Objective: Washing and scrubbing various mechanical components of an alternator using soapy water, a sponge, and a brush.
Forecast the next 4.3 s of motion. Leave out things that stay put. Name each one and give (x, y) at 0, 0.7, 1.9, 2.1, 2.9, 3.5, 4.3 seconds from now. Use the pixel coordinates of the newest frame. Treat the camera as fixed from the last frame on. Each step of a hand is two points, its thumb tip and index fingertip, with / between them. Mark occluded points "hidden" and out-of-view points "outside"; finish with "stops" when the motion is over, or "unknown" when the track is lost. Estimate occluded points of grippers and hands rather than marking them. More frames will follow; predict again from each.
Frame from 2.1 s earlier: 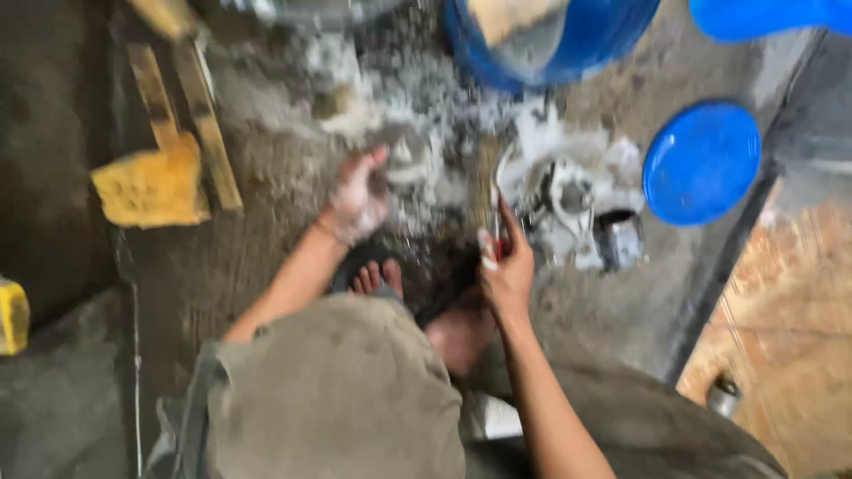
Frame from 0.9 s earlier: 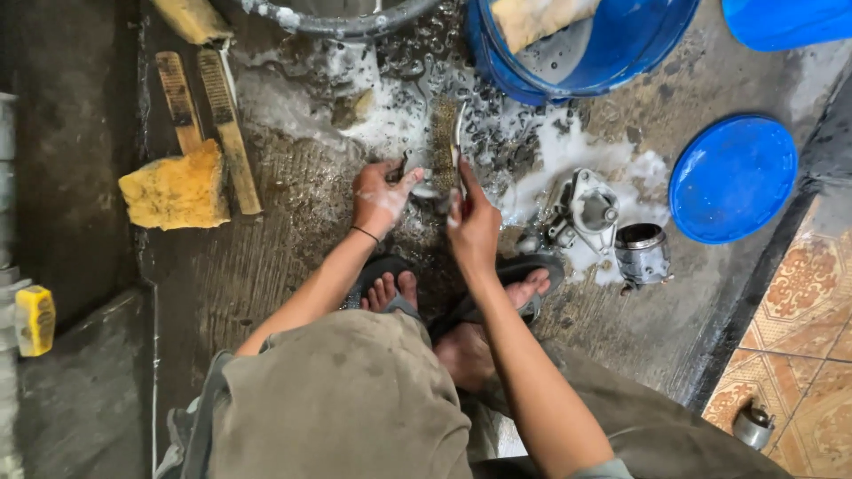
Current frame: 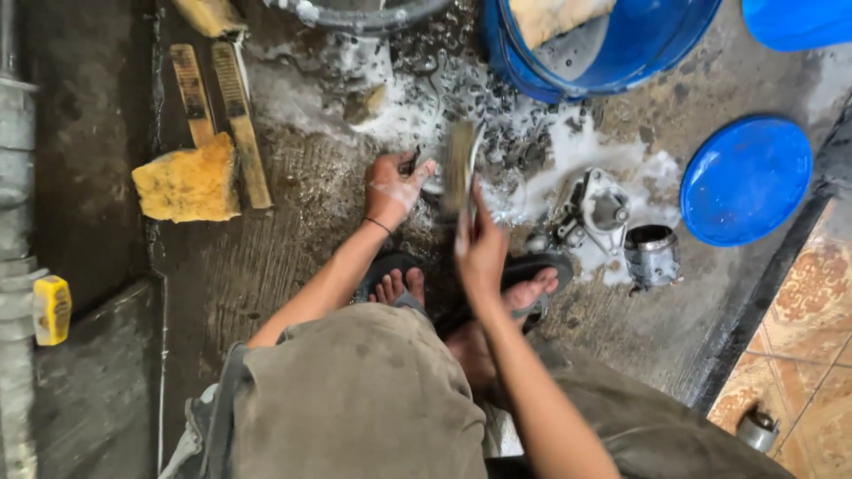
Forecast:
round metal end cap: (431, 169) (430, 166) (418, 157) (424, 156) (425, 149) stops
wire brush with red handle: (467, 184) (467, 168) (463, 198) (463, 162) (461, 146) (472, 175) (469, 181)
left hand: (429, 163)/(409, 157) (437, 159)/(414, 154) (434, 183)/(408, 136) (436, 182)/(415, 140) (434, 178)/(412, 140) (431, 176)/(410, 137) (431, 174)/(414, 132)
right hand: (466, 217)/(475, 184) (465, 195)/(475, 164) (473, 219)/(471, 187) (473, 191)/(470, 157) (468, 180)/(463, 146) (475, 202)/(473, 169) (473, 201)/(471, 164)

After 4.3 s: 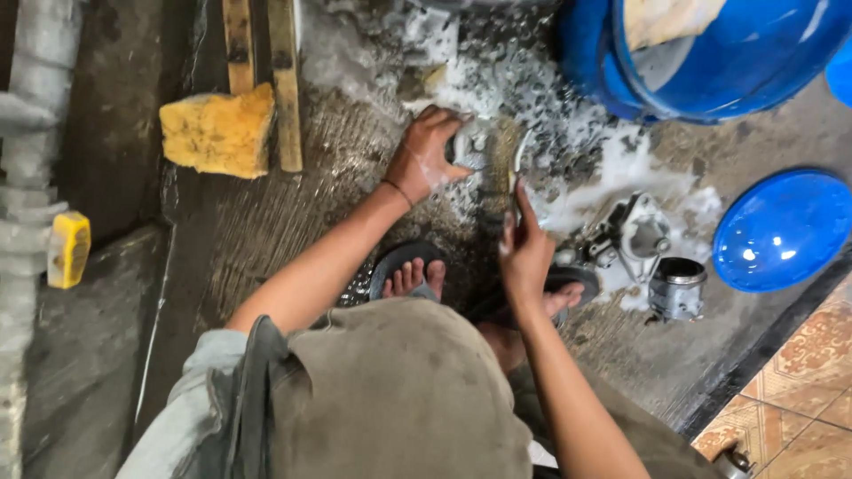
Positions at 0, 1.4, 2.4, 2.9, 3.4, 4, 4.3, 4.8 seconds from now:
round metal end cap: (471, 145) (472, 144) (480, 149) (484, 159) (483, 133) (484, 153) (481, 150) (484, 138)
wire brush with red handle: (513, 193) (511, 191) (550, 201) (537, 204) (522, 177) (523, 205) (518, 190) (517, 180)
left hand: (471, 176)/(466, 131) (472, 174)/(477, 116) (459, 177)/(481, 134) (477, 183)/(489, 130) (478, 179)/(481, 125) (480, 181)/(476, 135) (482, 178)/(476, 131) (484, 173)/(481, 115)
right hand: (511, 213)/(520, 177) (512, 224)/(524, 178) (539, 228)/(559, 193) (527, 224)/(546, 188) (518, 215)/(531, 178) (520, 223)/(515, 220) (514, 206)/(512, 224) (514, 207)/(511, 223)

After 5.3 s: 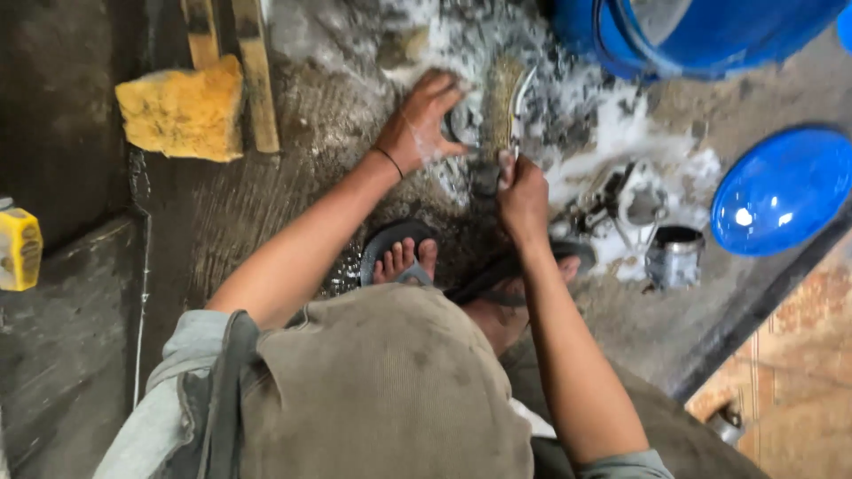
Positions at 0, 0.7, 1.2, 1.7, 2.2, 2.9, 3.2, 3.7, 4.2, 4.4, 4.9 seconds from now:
round metal end cap: (466, 121) (460, 126) (463, 125) (463, 125) (464, 125) (462, 139) (461, 139) (461, 140) (465, 122) (463, 115) (456, 132)
wire brush with red handle: (510, 138) (505, 140) (507, 181) (500, 159) (500, 180) (494, 185) (552, 202) (504, 177) (504, 155) (505, 138) (505, 120)
left hand: (470, 154)/(471, 89) (466, 159)/(466, 97) (457, 157)/(454, 99) (458, 162)/(453, 112) (461, 160)/(457, 109) (455, 175)/(457, 123) (443, 168)/(459, 117) (465, 167)/(452, 116) (464, 161)/(459, 108) (465, 156)/(457, 104) (461, 165)/(460, 113)
right hand: (506, 172)/(504, 186) (501, 171)/(500, 183) (504, 194)/(504, 208) (499, 179)/(496, 200) (497, 192)/(495, 211) (491, 197)/(487, 218) (542, 214)/(529, 249) (504, 191)/(491, 212) (500, 178)/(495, 197) (499, 164)/(493, 184) (505, 141)/(505, 163)

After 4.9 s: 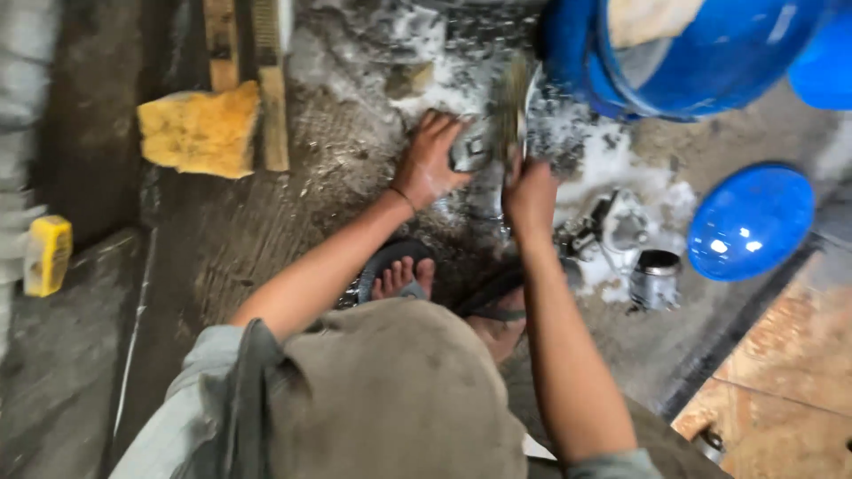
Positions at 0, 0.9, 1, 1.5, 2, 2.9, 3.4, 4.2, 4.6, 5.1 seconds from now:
round metal end cap: (470, 146) (358, 54) (360, 47) outside outside outside (368, 46) (452, 128) (451, 130) (449, 146)
wire brush with red handle: (518, 136) (504, 155) stops
pale yellow sponge: (652, 19) (652, 19) (652, 19) (652, 19) (652, 19) (652, 19) (652, 19) (641, 28) outside (468, 89)
left hand: (474, 179)/(474, 128) (388, 108)/(336, 18) (388, 101)/(330, 2) (360, 25)/outside (343, 4)/outside (366, 42)/outside (414, 89)/outside (455, 159)/(456, 94) (466, 160)/(455, 89) (468, 172)/(459, 117)
right hand: (518, 156)/(516, 177) (696, 39)/(672, 65) outside outside outside outside outside (637, 76)/outside (717, 29)/outside (474, 129)/(494, 90)

